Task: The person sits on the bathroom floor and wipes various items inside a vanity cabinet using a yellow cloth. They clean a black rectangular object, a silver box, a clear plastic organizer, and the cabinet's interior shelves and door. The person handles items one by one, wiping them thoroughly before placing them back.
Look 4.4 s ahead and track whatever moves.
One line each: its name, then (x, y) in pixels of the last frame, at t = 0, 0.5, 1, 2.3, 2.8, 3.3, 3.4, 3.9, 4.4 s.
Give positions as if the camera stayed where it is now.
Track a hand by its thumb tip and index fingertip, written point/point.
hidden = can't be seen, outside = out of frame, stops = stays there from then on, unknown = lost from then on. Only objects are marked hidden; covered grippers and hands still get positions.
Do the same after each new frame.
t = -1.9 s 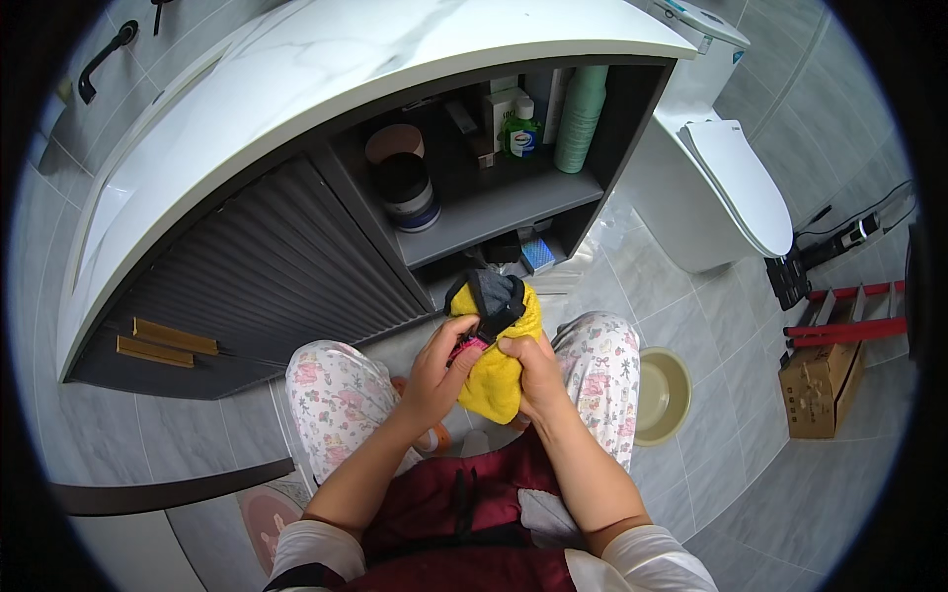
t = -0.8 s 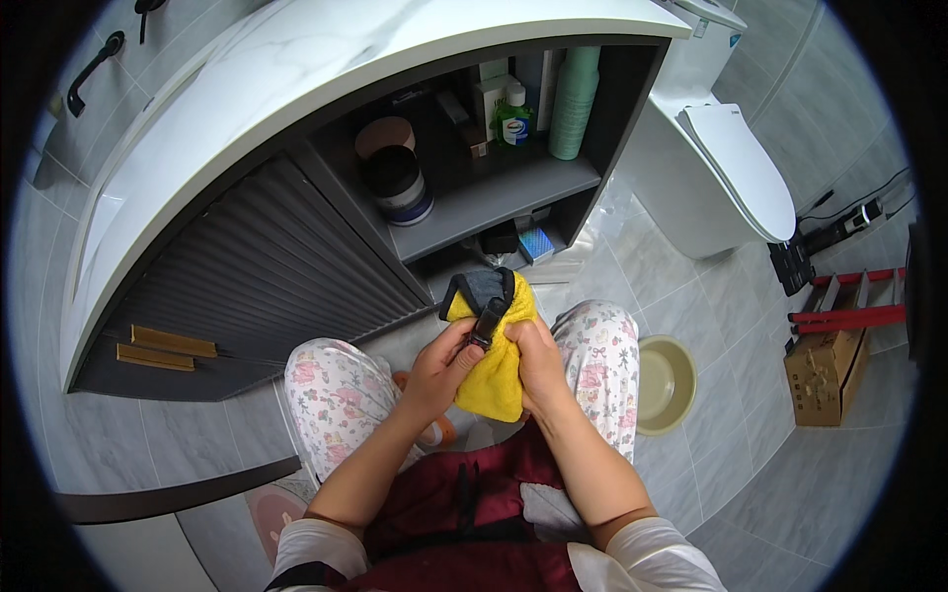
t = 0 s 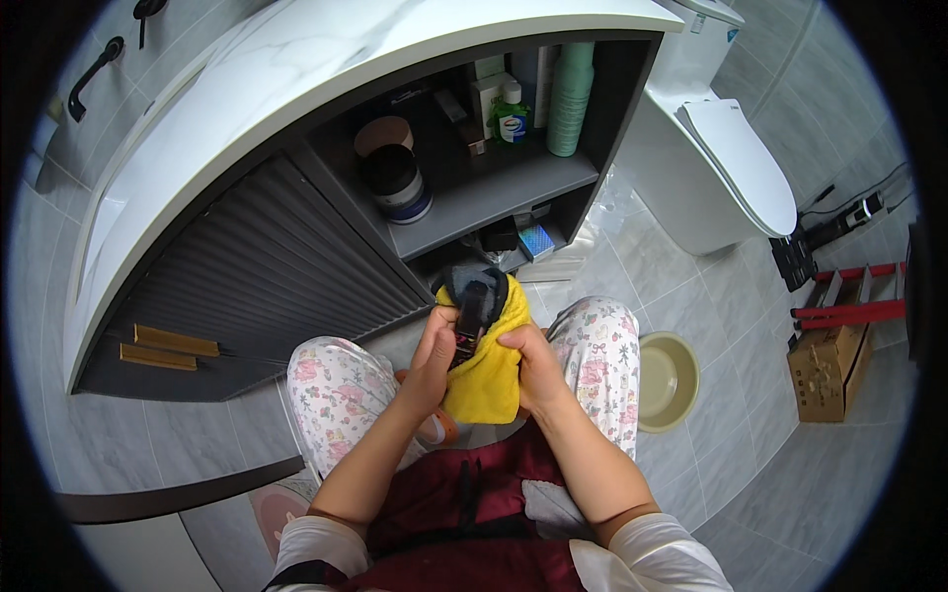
yellow and grey cloth: (484, 349) (488, 354) (477, 358) (577, 308) (580, 308) (608, 303) (608, 304) (608, 300) (605, 297)
small dark bottle with pink pattern: (467, 329) (478, 333) (458, 340) (532, 139) (531, 123) (538, 131) stops
long black case: (499, 235) (499, 235) (499, 235) (499, 235) (499, 235) (499, 235) (499, 235) (495, 222) (478, 236)
left hand: (444, 325)/(470, 317) (454, 327)/(474, 329) (440, 313)/(467, 320) (532, 150)/(512, 136) (525, 148)/(512, 143) (493, 254)/(488, 247) (483, 286)/(479, 276) (521, 229)/(471, 210) (491, 247)/(456, 232)
right hand: (501, 334)/(481, 302) (500, 328)/(487, 296) (481, 338)/(473, 299) (611, 288)/(583, 269) (614, 288)/(585, 268) (649, 287)/(623, 261) (650, 288)/(625, 264) (646, 286)/(626, 263) (642, 284)/(620, 262)

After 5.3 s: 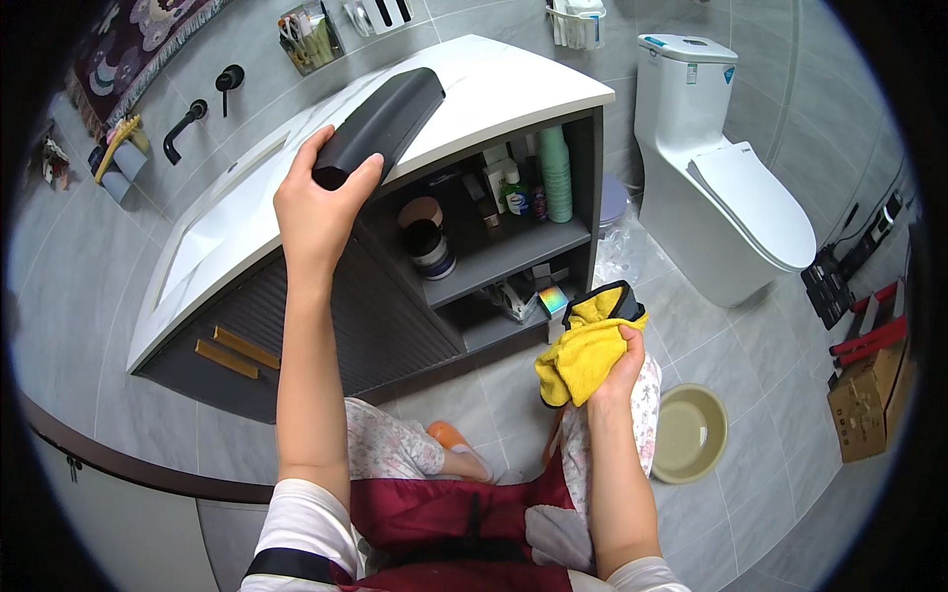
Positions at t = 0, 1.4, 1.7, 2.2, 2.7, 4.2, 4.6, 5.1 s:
yellow and grey cloth: (588, 345) (600, 346) (592, 344) (582, 350) (554, 362) (620, 342) (618, 347) (602, 352)
clear plastic organizer: (511, 300) (497, 315) (494, 312) (448, 369) (271, 164) (311, 173) stops
silver holographic box: (551, 297) (551, 297) (551, 297) (551, 297) (551, 297) (528, 303) (501, 337) (491, 259)
left hand: (375, 160)/(327, 128) (520, 337)/(510, 315) (506, 339)/(493, 307) (396, 416)/(407, 376) (283, 199)/(251, 170) (533, 330)/(539, 322) (490, 375)/(481, 361) (452, 394)/(422, 383)
right hand: (623, 327)/(601, 306) (635, 329)/(615, 310) (627, 326)/(606, 309) (614, 332)/(595, 313) (580, 338)/(554, 327) (650, 328)/(634, 313) (647, 330)/(628, 317) (632, 332)/(612, 319)

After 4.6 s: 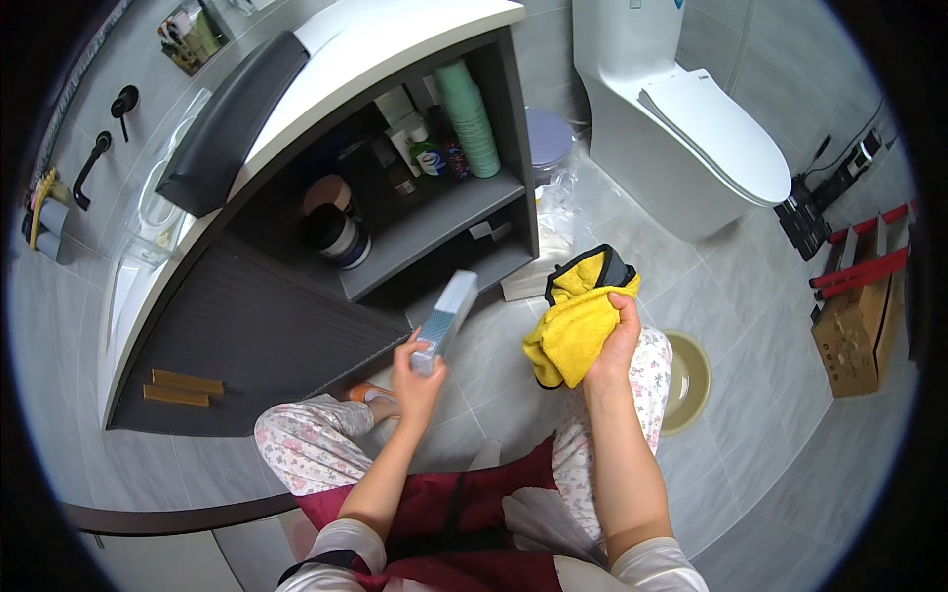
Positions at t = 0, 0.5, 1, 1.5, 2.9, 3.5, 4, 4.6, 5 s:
yellow and grey cloth: (581, 317) (563, 324) (558, 328) (586, 322) (577, 323) (567, 323) (580, 321) (588, 314) (587, 309)
silver holographic box: (444, 320) (377, 263) (388, 34) (367, 32) stops
silver holographic box: (480, 229) (480, 229) (480, 229) (480, 229) (285, 292) (273, 71) (269, 103) stops
silver holographic box: (501, 231) (501, 231) (501, 231) (501, 231) (501, 231) (501, 231) (501, 231) (473, 242) (494, 255)
left hand: (441, 362)/(428, 349) (372, 434)/(320, 443) (358, 113)/(362, 24) (495, 280)/(511, 267) (354, 465)/(277, 419) (231, 139)/(204, 79) (461, 283)/(476, 276) (459, 223)/(467, 221) (491, 251)/(498, 252)
right hand: (613, 293)/(589, 279) (596, 297)/(570, 283) (591, 300)/(562, 283) (625, 301)/(598, 280) (611, 300)/(587, 284) (601, 300)/(574, 284) (616, 301)/(588, 283) (619, 300)/(594, 285) (619, 295)/(596, 281)

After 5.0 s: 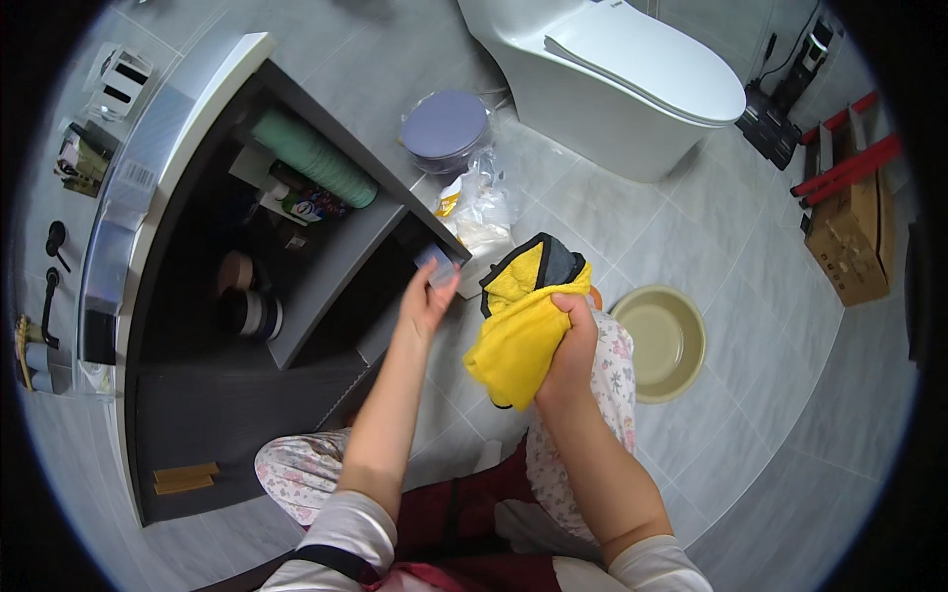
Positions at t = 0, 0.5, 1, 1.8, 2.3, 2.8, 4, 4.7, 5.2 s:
yellow and grey cloth: (524, 318) (524, 324) (509, 343) (455, 335) (447, 284) (406, 310) (394, 350) (438, 298) (410, 332)
silver holographic box: (432, 263) (370, 405) (118, 502) (100, 445) stops
left hand: (429, 260)/(439, 258) (374, 502)/(391, 435) (161, 556)/(157, 521) (218, 490)/(187, 484) (271, 400)/(265, 385) (269, 405)/(267, 387) (268, 402)/(265, 384) stops
right hand: (558, 294)/(530, 280) (557, 292)/(531, 277) (533, 306)/(503, 290) (440, 303)/(442, 303) (416, 272)/(418, 248) (377, 304)/(377, 286) (377, 350)/(372, 337) (424, 279)/(431, 260) (410, 334)/(394, 318)

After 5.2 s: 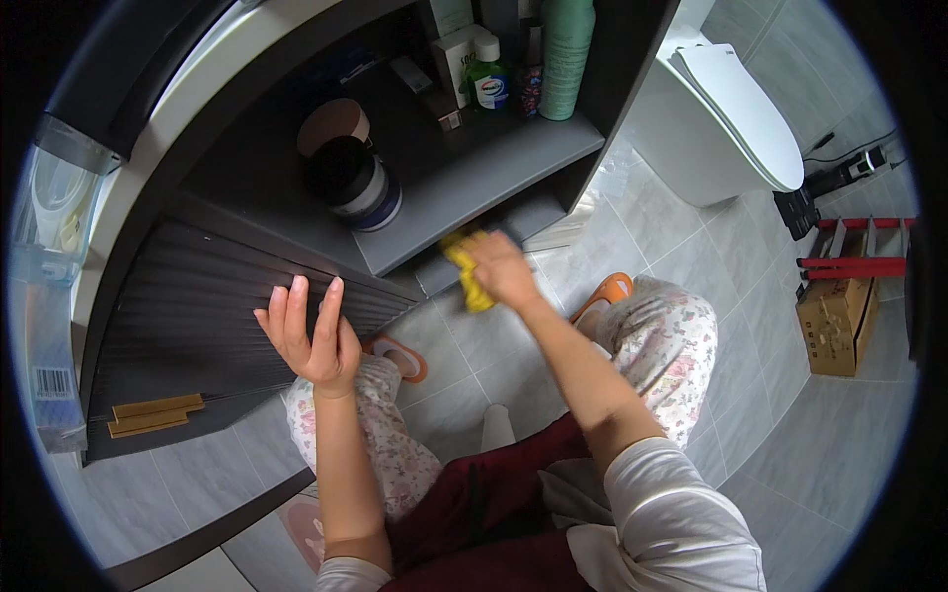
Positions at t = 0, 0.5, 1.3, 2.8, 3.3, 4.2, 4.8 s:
yellow and grey cloth: (480, 266) (456, 277) (510, 238) (450, 301) (456, 341) (509, 311) (458, 362)
silver holographic box: (52, 363) (52, 363) (52, 363) (52, 363) (52, 363) (61, 258) (247, 385)
left hand: (324, 308)/(338, 282) (328, 311)/(346, 285) (326, 300)/(342, 284) (340, 308)/(371, 279) (330, 313)/(349, 299) (70, 307)/(24, 303) (348, 490)/(270, 467)
right hand: (478, 268)/(466, 247) (446, 291)/(437, 268) (504, 213)/(513, 191) (455, 282)/(440, 279) (454, 313)/(441, 278) (525, 283)/(499, 271) (505, 325)/(443, 325)

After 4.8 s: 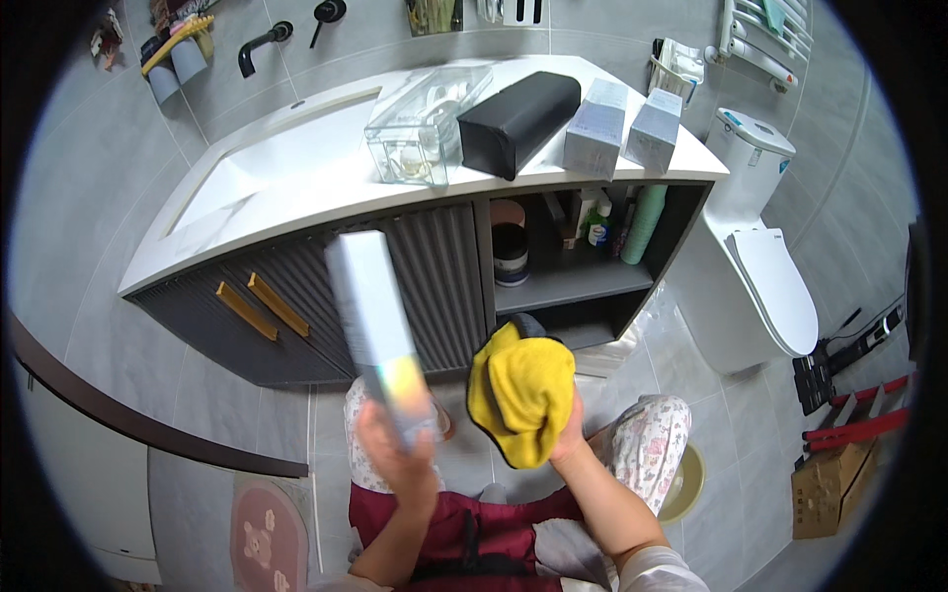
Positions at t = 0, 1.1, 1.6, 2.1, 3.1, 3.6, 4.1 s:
yellow and grey cloth: (521, 391) (607, 369) (566, 381) (642, 354) (607, 381) (581, 392) (544, 435)
silver holographic box: (381, 337) (583, 384) (558, 357) (565, 398) (580, 381) (580, 367) (513, 375)
left hand: (427, 429)/(368, 395) (550, 440)/(563, 411) (505, 390)/(528, 405) (509, 418)/(524, 437) (529, 441)/(554, 416) (528, 441)/(545, 422) (484, 396)/(490, 355)
right hand: (560, 376)/(523, 363) (617, 371)/(596, 357) (558, 392)/(565, 360) (630, 370)/(649, 344) (637, 361)/(616, 352) (591, 393)/(580, 369) (557, 441)/(539, 413)

